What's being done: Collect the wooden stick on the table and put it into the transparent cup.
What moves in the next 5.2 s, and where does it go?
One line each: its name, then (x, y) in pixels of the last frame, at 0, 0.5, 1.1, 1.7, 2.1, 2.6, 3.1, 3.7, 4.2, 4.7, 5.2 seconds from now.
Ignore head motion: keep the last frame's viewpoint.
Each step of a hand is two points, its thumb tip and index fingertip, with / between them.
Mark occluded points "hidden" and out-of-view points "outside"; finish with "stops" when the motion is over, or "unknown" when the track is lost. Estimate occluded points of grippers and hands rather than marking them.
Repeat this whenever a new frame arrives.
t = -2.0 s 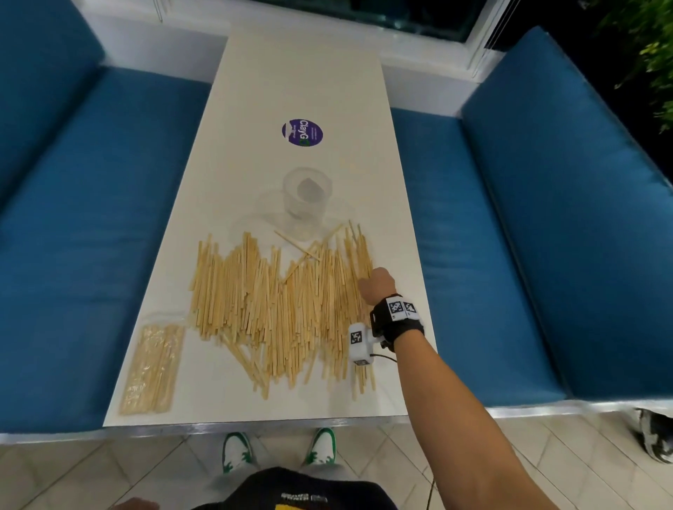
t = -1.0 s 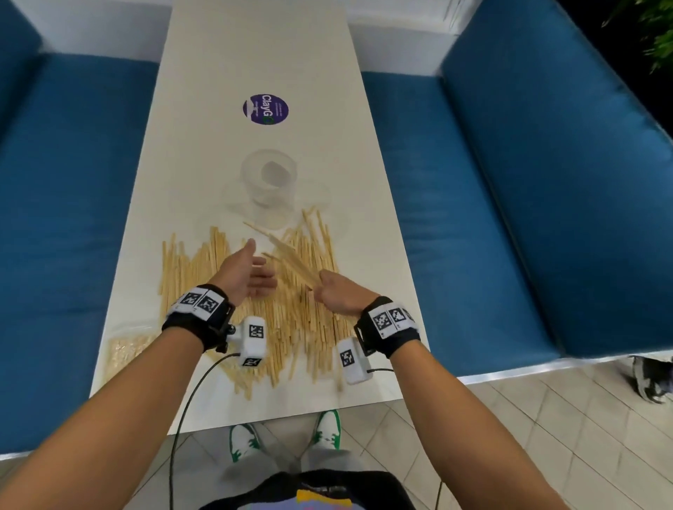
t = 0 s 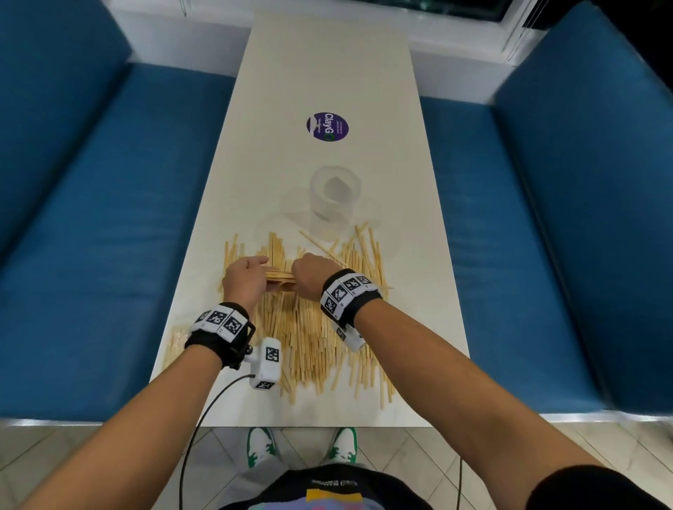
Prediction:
bundle of wooden sticks: (286, 278) (276, 276) (318, 201) (327, 206) (324, 215) (317, 226) (312, 233) (312, 230) (317, 238) stops
left hand: (254, 264)/(270, 262) (250, 250)/(277, 258) (305, 244)/(328, 258) (306, 248)/(326, 252) (303, 254)/(326, 254) (304, 254)/(312, 253) (304, 225)/(321, 243) (303, 241)/(304, 262) (308, 250)/(320, 249) (310, 243)/(322, 254) (308, 239)/(324, 248)
right hand: (286, 281)/(301, 278) (278, 275)/(282, 272) (293, 174)/(312, 207) (299, 181)/(314, 217) (293, 195)/(309, 230) (293, 201)/(304, 242) (287, 210)/(300, 240) (285, 210)/(298, 238) (296, 215)/(289, 230) (290, 219)/(291, 236) (287, 216)/(294, 238)

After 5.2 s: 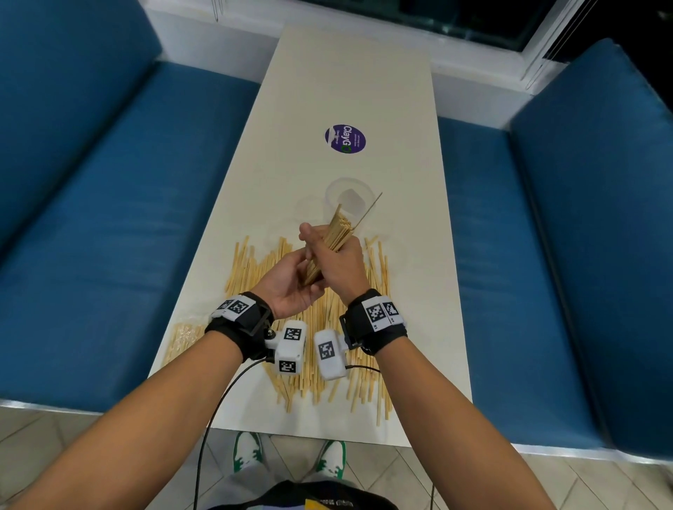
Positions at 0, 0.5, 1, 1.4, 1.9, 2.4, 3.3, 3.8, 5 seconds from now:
bundle of wooden sticks: (328, 246) (329, 243) (328, 252) (334, 252) (330, 250) (337, 247) (368, 192) hidden (360, 213)
left hand: (320, 247)/(334, 258) (317, 246)/(334, 241) (324, 243)/(337, 253) (320, 260)/(335, 252) (316, 252)/(323, 264) (329, 252)/(337, 260) (324, 179)/(322, 186) (327, 193)/(326, 186) (319, 203)/(317, 208)
right hand: (302, 224)/(306, 246) (309, 219)/(308, 251) (306, 231)/(305, 254) (312, 229)/(316, 246) (336, 216)/(335, 235) (346, 208)/(342, 226) (382, 181)/(380, 178) (346, 200)/(344, 190) (391, 193)/(385, 192)

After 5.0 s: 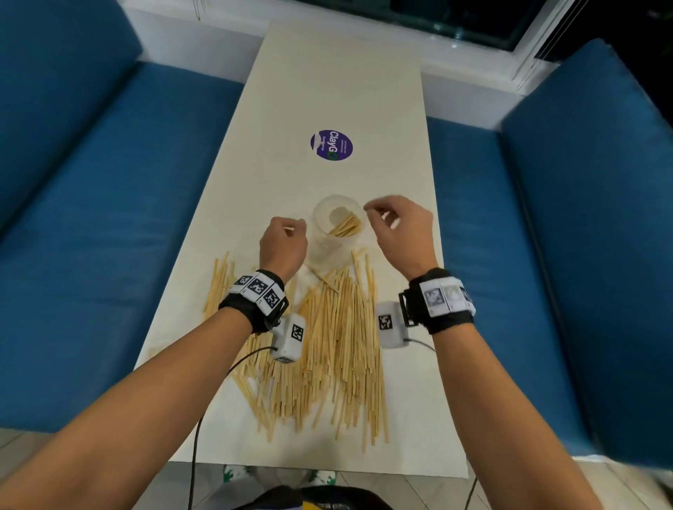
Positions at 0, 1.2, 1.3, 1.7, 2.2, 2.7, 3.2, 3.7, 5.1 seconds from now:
bundle of wooden sticks: hidden (353, 315) (352, 315) (371, 307) (376, 306) (379, 291) (387, 261) (349, 194) (281, 312)
left hand: (299, 219)/(298, 223) (330, 323)/(339, 318) (331, 321)/(339, 317) (337, 314)/(343, 316) (358, 331)/(357, 321) (366, 328)/(355, 308) (360, 338)/(348, 315) (325, 334)/(323, 336) (261, 299)/(269, 283)
right hand: (373, 210)/(367, 209) (343, 319)/(357, 319) (347, 317)/(357, 319) (363, 304)/(367, 311) (375, 295)/(369, 292) (382, 279)/(377, 274) (386, 258)/(380, 252) (339, 199)/(330, 195) (266, 323)/(270, 313)

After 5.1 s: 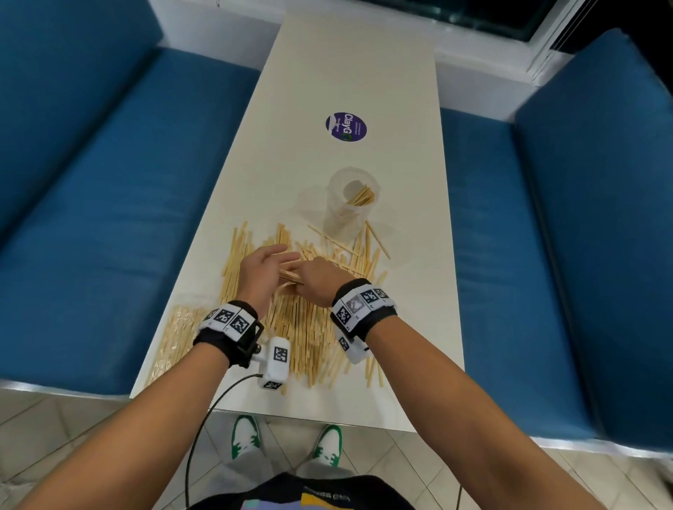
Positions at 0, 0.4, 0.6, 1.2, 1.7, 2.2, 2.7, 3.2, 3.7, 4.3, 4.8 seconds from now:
bundle of wooden sticks: (298, 277) (292, 268) (307, 230) (336, 222) (336, 226) (346, 225) (343, 204) (367, 157) (361, 181) (355, 205) (361, 199)
left hand: (280, 262)/(287, 248) (286, 230)/(308, 245) (274, 231)/(306, 245) (328, 261)/(354, 254) (334, 232)/(359, 243) (323, 247)/(341, 249) (321, 203)/(323, 220) (337, 144)/(351, 174) (333, 184)/(334, 181) (336, 187)/(339, 185) (335, 184)/(345, 186)
right hand: (283, 286)/(286, 278) (291, 267)/(280, 257) (288, 224)/(300, 250) (320, 198)/(329, 236) (313, 206)/(317, 237) (312, 215)/(329, 225) (349, 195)/(350, 191) (390, 142)/(386, 140) (347, 195)/(339, 206) (367, 195)/(354, 201) (365, 211)/(358, 208)

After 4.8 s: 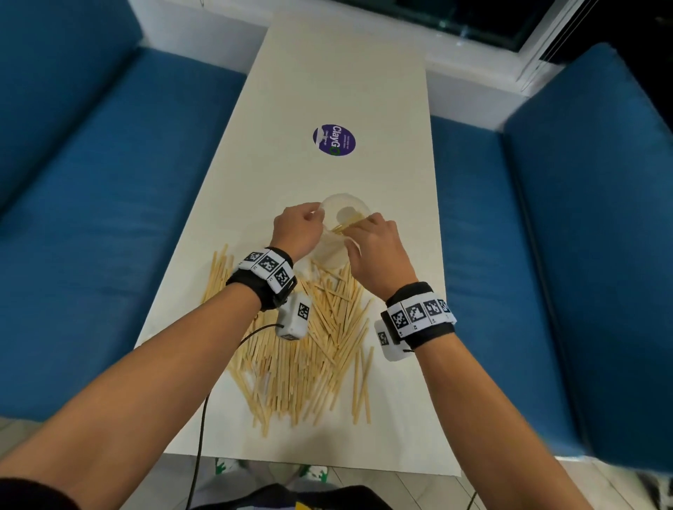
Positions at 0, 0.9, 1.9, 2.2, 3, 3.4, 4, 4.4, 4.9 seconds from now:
bundle of wooden sticks: hidden hidden (335, 297) (337, 297) (382, 314) (384, 330) (331, 299) (277, 294) (252, 302)
left hand: (320, 209)/(330, 211) (321, 330)/(317, 325) (308, 321)/(314, 310) (309, 321)/(316, 312) (337, 303)/(342, 299) (351, 272)/(354, 292) (257, 281)/(266, 280) (271, 301)/(282, 294) (217, 283)/(222, 279)
right hand: (351, 240)/(344, 235) (376, 344)/(379, 332) (324, 296)/(341, 302) (330, 302)/(341, 304) (376, 328)/(369, 322) (381, 332)/(372, 328) (337, 319)/(333, 306) (287, 321)/(283, 300) (263, 319)/(265, 315)

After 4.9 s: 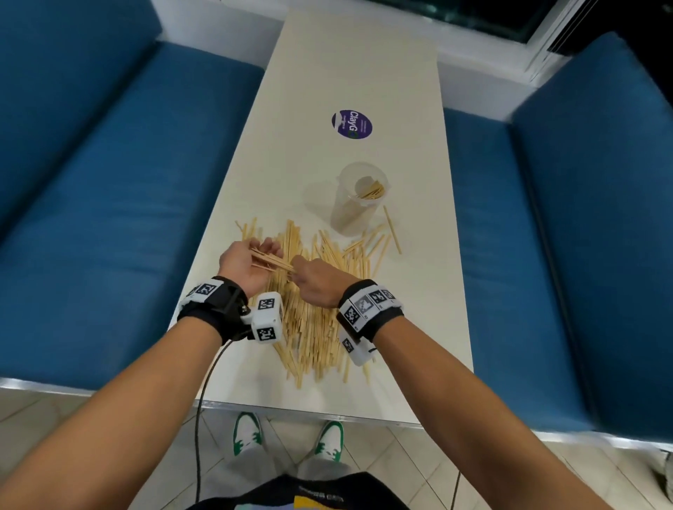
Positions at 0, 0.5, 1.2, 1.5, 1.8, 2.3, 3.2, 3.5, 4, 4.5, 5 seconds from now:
bundle of wooden sticks: (286, 265) (300, 242) (297, 264) (294, 254) (329, 209) (341, 228) (336, 236) (334, 241) (330, 241) (338, 234) (331, 235)
left hand: (252, 248)/(259, 243) (285, 251)/(294, 248) (272, 242)/(295, 253) (256, 227)/(288, 238) (311, 248)/(331, 260) (322, 266)/(334, 265) (324, 245)/(340, 245) (324, 259)/(334, 260) (325, 233)/(340, 241) (323, 243)/(330, 254) (313, 236)/(313, 261)
right hand: (297, 280)/(298, 277) (303, 253)/(305, 252) (289, 277)/(295, 266) (303, 261)/(304, 264) (305, 182)/(323, 220) (323, 197)/(331, 222) (323, 193)/(329, 220) (323, 200)/(334, 237) (307, 211)/(316, 245) (321, 201)/(313, 234) (329, 209)/(340, 209)

